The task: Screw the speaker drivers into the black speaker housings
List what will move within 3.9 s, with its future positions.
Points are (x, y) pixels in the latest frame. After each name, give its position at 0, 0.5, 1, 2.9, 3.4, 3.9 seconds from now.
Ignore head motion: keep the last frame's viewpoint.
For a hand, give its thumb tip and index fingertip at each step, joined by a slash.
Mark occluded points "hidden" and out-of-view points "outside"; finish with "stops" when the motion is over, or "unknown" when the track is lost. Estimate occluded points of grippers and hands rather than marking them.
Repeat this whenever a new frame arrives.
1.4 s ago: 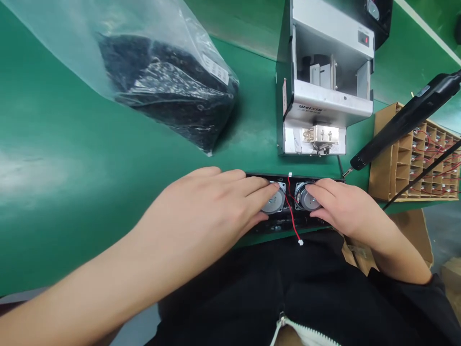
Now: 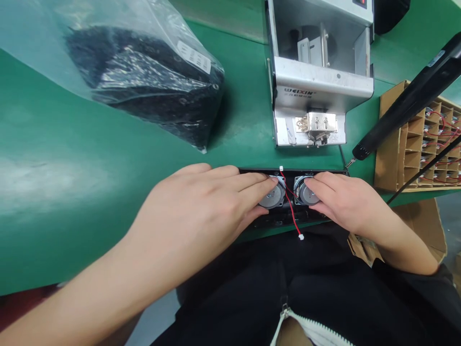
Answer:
black speaker housing: (265, 200) (266, 199) (265, 198) (232, 197) (229, 194) (228, 193)
round silver speaker driver: (308, 191) (308, 190) (308, 190) (283, 187) (280, 187) (279, 186)
left hand: (262, 202)/(272, 186) (264, 201)/(273, 186) (266, 199)/(272, 187) (272, 192)/(283, 179) (272, 193)/(279, 180) (270, 193)/(280, 181)

